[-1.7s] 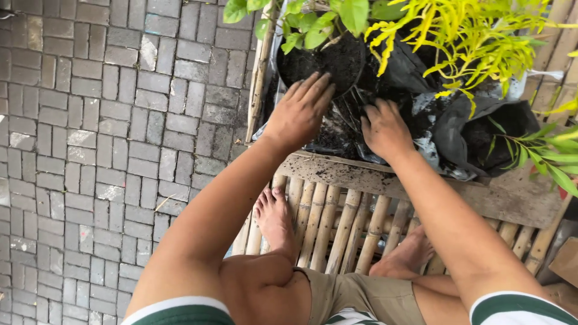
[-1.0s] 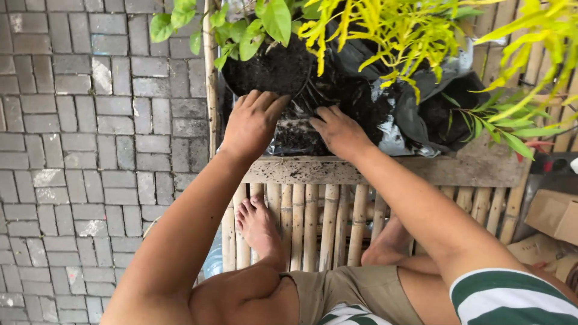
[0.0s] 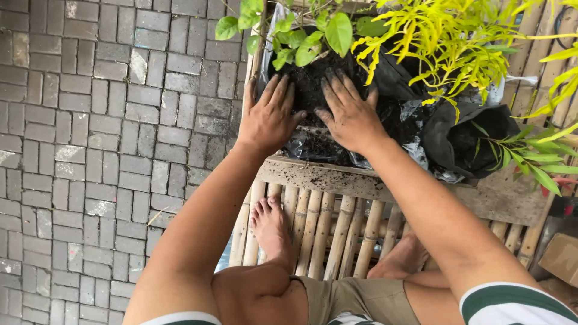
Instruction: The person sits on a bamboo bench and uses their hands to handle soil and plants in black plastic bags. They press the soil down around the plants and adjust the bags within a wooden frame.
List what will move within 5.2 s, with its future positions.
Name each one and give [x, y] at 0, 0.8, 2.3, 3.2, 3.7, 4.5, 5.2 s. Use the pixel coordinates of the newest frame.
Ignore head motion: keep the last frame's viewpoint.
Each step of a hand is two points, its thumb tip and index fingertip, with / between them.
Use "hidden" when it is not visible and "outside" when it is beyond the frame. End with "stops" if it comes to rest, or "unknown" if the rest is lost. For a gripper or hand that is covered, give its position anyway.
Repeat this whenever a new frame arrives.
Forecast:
round black pot with broad-leaved green plant: [312, 79] [316, 38] stops
black bag with yellow-leaved plant: [411, 63] [411, 63] [411, 78] [401, 66] [399, 62] stops
left hand: [307, 112]/[294, 86] [288, 60]/[278, 55] [391, 87]/[394, 70] [372, 96]/[374, 82] [370, 92]/[367, 76] [349, 98]/[352, 85] [267, 56]/[273, 53]
right hand: [319, 111]/[325, 86] [341, 59]/[346, 50] [421, 88]/[421, 90] [399, 88]/[411, 105] [401, 100]/[394, 108] [337, 123]/[336, 116] [292, 121]/[303, 118]

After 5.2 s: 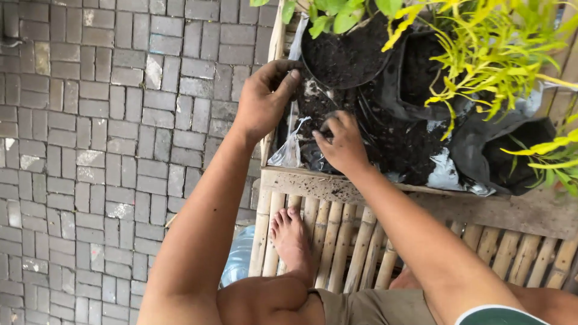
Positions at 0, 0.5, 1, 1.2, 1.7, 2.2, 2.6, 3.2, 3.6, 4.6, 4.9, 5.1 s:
left hand: [296, 75]/[301, 71] [311, 69]/[315, 62] [342, 113]/[346, 106] [346, 112]/[350, 105] [324, 102]/[328, 93] [324, 102]/[328, 94] [330, 112]/[334, 104] [350, 123]/[353, 114] [346, 155]/[363, 143] [337, 152]/[346, 141] [335, 154]/[345, 145] [332, 151]/[341, 144]
right hand: [315, 134]/[326, 130] [273, 153]/[273, 110] [324, 139]/[330, 120] [329, 139]/[331, 125] [347, 132]/[349, 114] [308, 136]/[312, 120] [355, 135]/[353, 130] [382, 142]/[378, 132] [377, 148]/[377, 136] [366, 142]/[368, 120] [359, 145]/[349, 122] [364, 150]/[360, 136]

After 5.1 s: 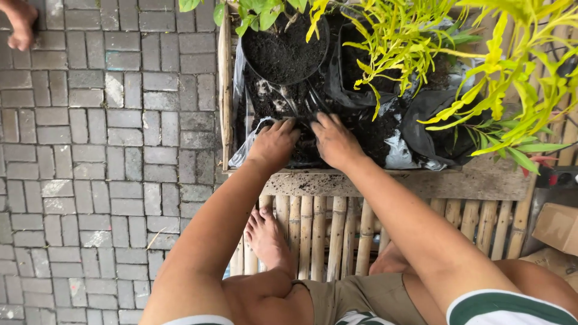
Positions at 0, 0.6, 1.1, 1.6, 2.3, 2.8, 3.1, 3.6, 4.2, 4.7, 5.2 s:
black bag with yellow-leaved plant: [366, 63] [366, 63] [366, 63] [366, 63] [366, 63] [366, 63] [366, 63] [372, 64] [372, 64] [377, 68] [371, 68]
left hand: [289, 145]/[298, 137] [295, 141]/[306, 130] [297, 144]/[306, 134] [295, 147]/[306, 135] [287, 145]/[297, 136] [294, 146]/[298, 138] [312, 122]/[313, 116] [337, 105]/[342, 92] [304, 91]/[303, 55] [339, 100]/[361, 70] [344, 84]/[354, 71]
right hand: [320, 140]/[314, 127] [360, 137]/[363, 124] [347, 143]/[352, 132] [325, 145]/[326, 124] [320, 136]/[317, 133] [312, 146]/[308, 136] [319, 125]/[319, 115] [352, 109]/[356, 89] [348, 114]/[350, 85] [359, 119]/[369, 79] [358, 110]/[367, 70]

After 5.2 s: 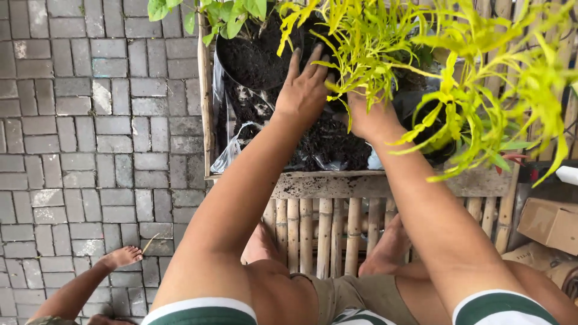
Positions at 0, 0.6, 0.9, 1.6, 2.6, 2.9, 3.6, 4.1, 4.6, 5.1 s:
left hand: [321, 90]/[331, 77] [320, 105]/[325, 102] [305, 102]/[315, 82] [319, 104]/[325, 100] [315, 102]/[319, 101] [308, 96]/[320, 86] [297, 87]/[303, 79] [314, 71]/[308, 71] [321, 105]/[323, 104] [318, 110]/[330, 95]
right hand: [338, 115]/[344, 75] [340, 111]/[334, 96] [313, 116]/[319, 68] [338, 117]/[346, 108] [324, 107]/[323, 81] [328, 117]/[332, 96] [333, 95]/[341, 79] [342, 78]/[346, 67] [329, 106]/[332, 102] [334, 116]/[335, 93]

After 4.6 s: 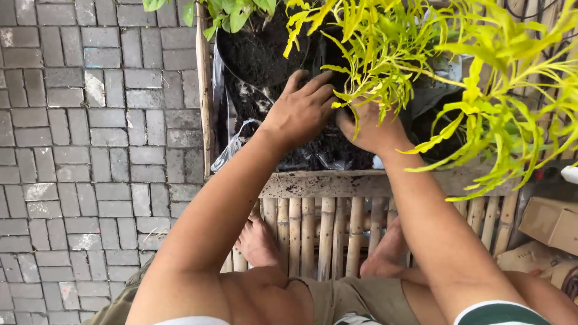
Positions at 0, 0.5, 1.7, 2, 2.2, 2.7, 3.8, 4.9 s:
black bag with yellow-leaved plant: [354, 70] [357, 74] [352, 69] [349, 48] [347, 57] stops
left hand: [329, 104]/[331, 103] [325, 108]/[338, 92] [320, 68]/[317, 75] [317, 61]/[318, 73] [325, 73]/[319, 69] [281, 144]/[289, 125] [260, 146]/[265, 146] [276, 152]/[286, 143]
right hand: [337, 104]/[340, 100] [340, 114]/[343, 90] [373, 88]/[373, 75] [381, 62]/[390, 46] [378, 64]/[375, 56] [320, 129]/[322, 108] [320, 146]/[314, 145] [345, 132]/[344, 125]

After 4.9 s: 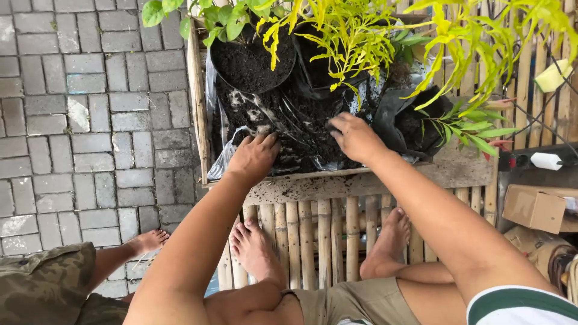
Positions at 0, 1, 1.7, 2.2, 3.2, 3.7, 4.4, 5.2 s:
black plastic bag of soil: [414, 125] [409, 132] [378, 116] stops
small seedling with narrow green and red leaves: [462, 128] [473, 127] [449, 100] [323, 132] [276, 110] [292, 108] [298, 118] [354, 114]
left hand: [269, 157]/[278, 148] [395, 120]/[383, 121] [336, 110]/[326, 114] [290, 133]/[285, 127] [270, 141]/[264, 118] [261, 124]/[250, 103] [277, 122]/[277, 118] [305, 125]/[299, 117]
right hand: [332, 134]/[331, 127] [414, 118]/[416, 119] [377, 96]/[383, 108] [317, 129]/[310, 122] [300, 109]/[298, 105] [305, 146]/[306, 133] [303, 139]/[301, 132] [324, 114]/[326, 106]

